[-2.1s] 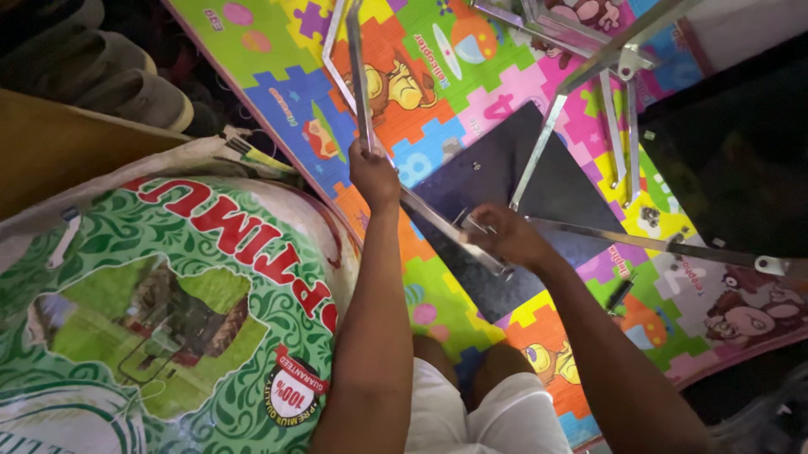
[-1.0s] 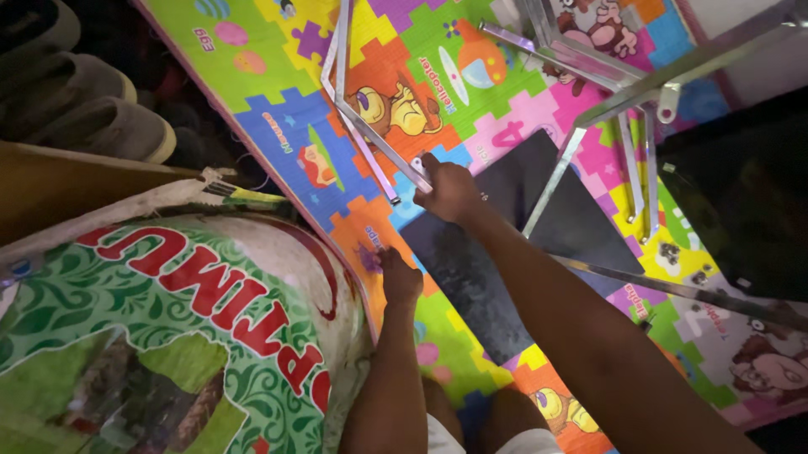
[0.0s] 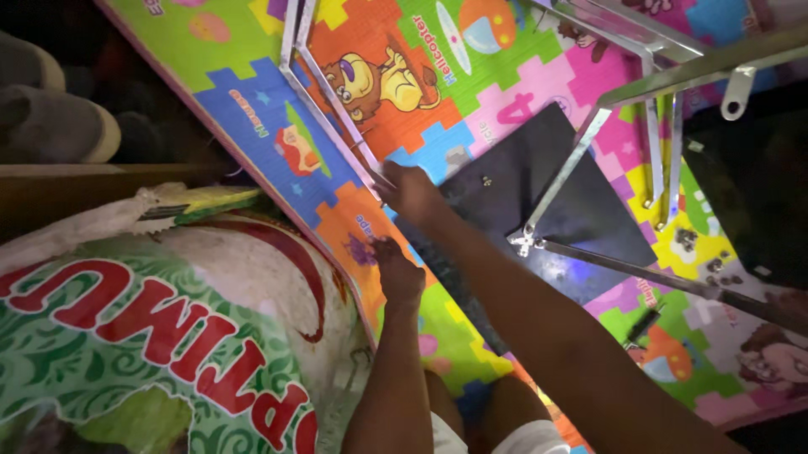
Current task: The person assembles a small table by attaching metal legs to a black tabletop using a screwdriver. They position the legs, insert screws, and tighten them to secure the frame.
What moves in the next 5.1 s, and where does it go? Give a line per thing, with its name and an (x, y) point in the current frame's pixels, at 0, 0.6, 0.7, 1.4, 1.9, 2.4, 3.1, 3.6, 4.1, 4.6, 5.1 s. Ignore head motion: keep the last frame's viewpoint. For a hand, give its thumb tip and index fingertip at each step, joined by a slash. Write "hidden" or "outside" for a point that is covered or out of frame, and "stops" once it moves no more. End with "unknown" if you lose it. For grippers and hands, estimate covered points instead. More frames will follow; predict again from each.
bent chrome table leg: (285, 68) (270, 74) stops
small flat metal wrench: (427, 197) (502, 242) (505, 239) (489, 160) (430, 20) outside (449, 83) (563, 262) (570, 385) outside outside
small metal screw: (486, 182) (486, 182) (486, 182) hidden hidden hidden hidden hidden (515, 313) (543, 396) (559, 391)
left hand: (408, 265)/(385, 235) (433, 160)/(425, 164) (441, 137)/(429, 123) (422, 142)/(411, 124) (427, 159)/(418, 141) (432, 165)/(420, 146) (442, 137)/(400, 131) (479, 206)/(462, 195) (514, 331)/(519, 320) (546, 425)/(550, 402) (560, 438)/(564, 396)
right hand: (378, 185)/(385, 179) (491, 252)/(506, 248) (494, 251)/(509, 243) (476, 172)/(487, 168) (411, 34)/(422, 39) outside (436, 90)/(435, 92) (567, 254)/(564, 250) (570, 395)/(566, 372) outside outside

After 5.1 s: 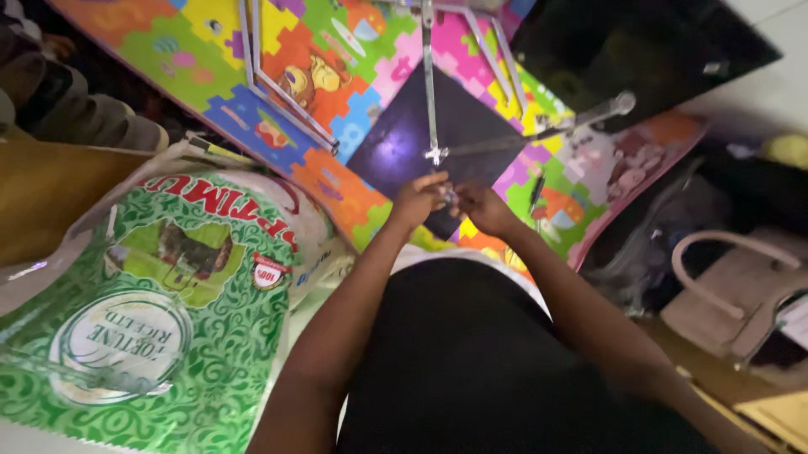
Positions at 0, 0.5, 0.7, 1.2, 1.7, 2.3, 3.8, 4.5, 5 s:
bent chrome table leg: (533, 139) (533, 139) (533, 139) (533, 139) (533, 139) (533, 139) (533, 139) (533, 139) (545, 95)
small flat metal wrench: (449, 197) (456, 184) (460, 174) (460, 167) (458, 163) (456, 161) (460, 135) hidden hidden
small metal screw: (437, 170) (446, 159) (452, 149) hidden hidden hidden hidden hidden hidden
left hand: (442, 192)/(445, 178) (456, 179)/(455, 162) (451, 172)/(451, 152) (438, 159)/(445, 140) (449, 153)/(453, 136) (445, 161)/(450, 144) (445, 158)/(447, 141) (441, 150)/(455, 134) (464, 120)/(469, 111)
right hand: (453, 198)/(448, 195) (458, 178)/(450, 181) (462, 162)/(454, 165) (461, 151)/(457, 151) (458, 147)/(454, 148) (455, 144)/(452, 147) (452, 132)/(463, 133) (461, 144)/(462, 138) (460, 148)/(463, 146)

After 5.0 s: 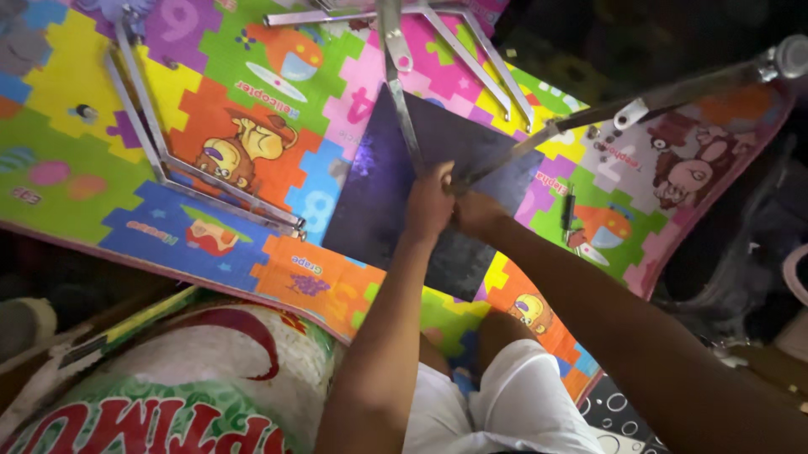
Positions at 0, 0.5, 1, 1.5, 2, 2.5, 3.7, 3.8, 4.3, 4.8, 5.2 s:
small flat metal wrench: hidden hidden (447, 219) (467, 239) (465, 235) (463, 230) (458, 214) (467, 234) (465, 231) (459, 216) (459, 215)
left hand: (449, 186)/(453, 171) (470, 178)/(474, 182) (467, 186)/(475, 177) (462, 182)/(472, 169) (464, 181)/(474, 173) (464, 184)/(474, 175) (461, 186)/(473, 177) (462, 186)/(471, 176) (462, 185)/(473, 176) (460, 185)/(472, 177) (466, 180)/(467, 188)
right hand: (453, 217)/(456, 209) (447, 215)/(458, 212) (450, 222)/(456, 211) (466, 208)/(456, 221) (461, 200)/(453, 213) (457, 191)/(452, 208) (450, 214)/(450, 213) (456, 210)/(450, 220) (456, 198)/(451, 218) (449, 189)/(445, 206) (441, 189)/(441, 197)

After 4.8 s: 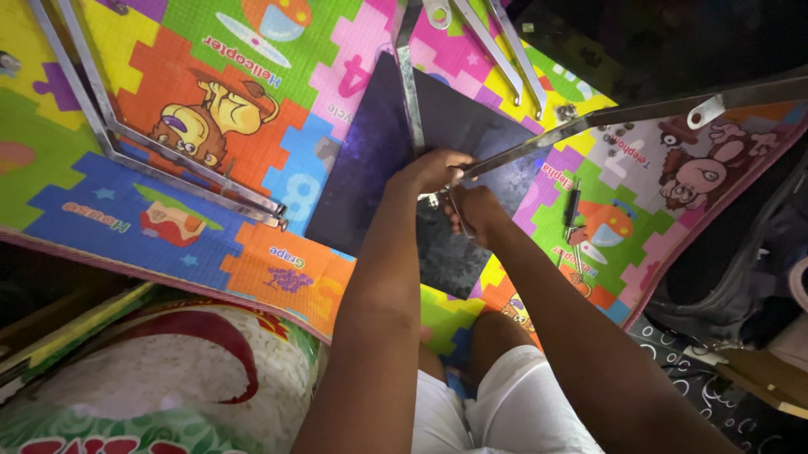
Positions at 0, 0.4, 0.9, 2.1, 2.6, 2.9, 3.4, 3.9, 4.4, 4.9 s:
bent chrome table leg: (588, 120) (585, 119) (585, 115) (578, 102) (579, 104) (582, 106) (580, 106) (581, 105) (580, 98) (583, 99)
small flat metal wrench: (460, 213) (461, 213) (456, 194) (464, 189) (454, 176) (452, 178) (448, 180) (455, 185) (444, 180) (447, 190)
right hand: (451, 182)/(444, 200) (443, 182)/(441, 190) (451, 209)/(448, 204) (459, 198)/(463, 179) (468, 180)/(458, 172) (459, 187)/(434, 181) (471, 200)/(444, 185) (468, 187)/(461, 180) (447, 185)/(450, 185) (462, 211)/(431, 188)

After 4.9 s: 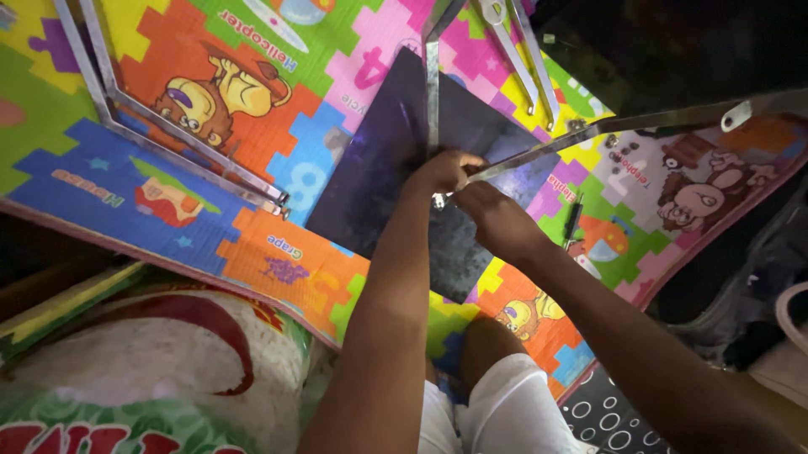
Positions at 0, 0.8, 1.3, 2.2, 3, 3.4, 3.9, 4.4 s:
bent chrome table leg: (600, 126) (603, 126) (601, 127) (600, 132) (600, 132) (599, 135) (587, 109) (586, 144)
small flat metal wrench: (468, 199) (471, 215) (475, 203) (468, 198) (466, 191) (470, 199) (475, 208) (496, 251)
left hand: (468, 188)/(489, 172) (466, 186)/(490, 169) (465, 188)/(488, 175) (465, 190)/(486, 171) (465, 190)/(488, 174) (467, 191)/(489, 177) (468, 189)/(485, 175) (475, 225)/(485, 202)
right hand: (482, 220)/(455, 195) (467, 225)/(455, 218) (487, 211)/(473, 197) (470, 202)/(475, 200) (485, 225)/(462, 199) (461, 210)/(456, 204) (481, 217)/(471, 200) (507, 268)/(503, 251)

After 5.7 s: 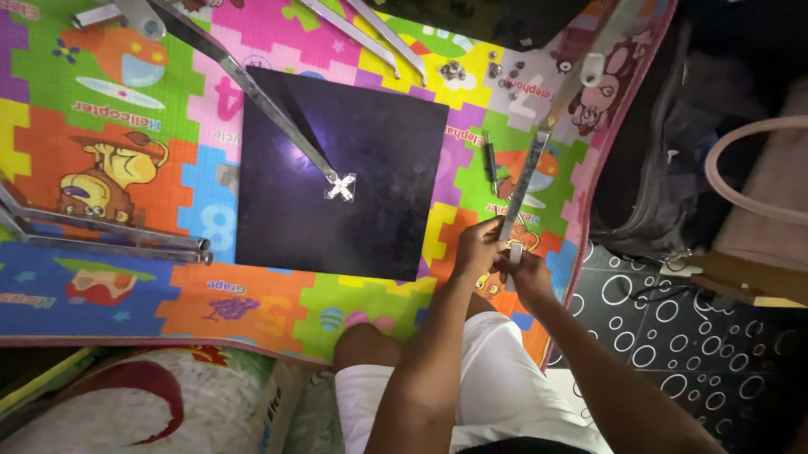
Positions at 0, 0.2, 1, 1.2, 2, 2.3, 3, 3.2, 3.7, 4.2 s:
bent chrome table leg: (545, 130) (540, 140) (544, 162) (546, 159) (544, 146) (530, 125) stops
small flat metal wrench: (515, 255) (526, 260) (530, 270) (528, 267) (540, 249) (534, 251) (347, 169) (361, 174) (355, 173) (354, 165)
left hand: (503, 246)/(507, 221) (518, 254)/(525, 237) (519, 267)/(523, 258) (517, 265)/(523, 253) (506, 242)/(511, 236) (442, 246)/(443, 240) (289, 223)/(232, 205) (325, 261)/(255, 212) (326, 251)/(255, 208) (331, 254)/(259, 214)
right hand: (499, 259)/(497, 262) (511, 267)/(509, 267) (520, 276)/(514, 278) (514, 273)/(511, 277) (521, 253)/(524, 266) (516, 256)/(537, 264) (354, 183)/(352, 183) (356, 170)/(355, 179) stops

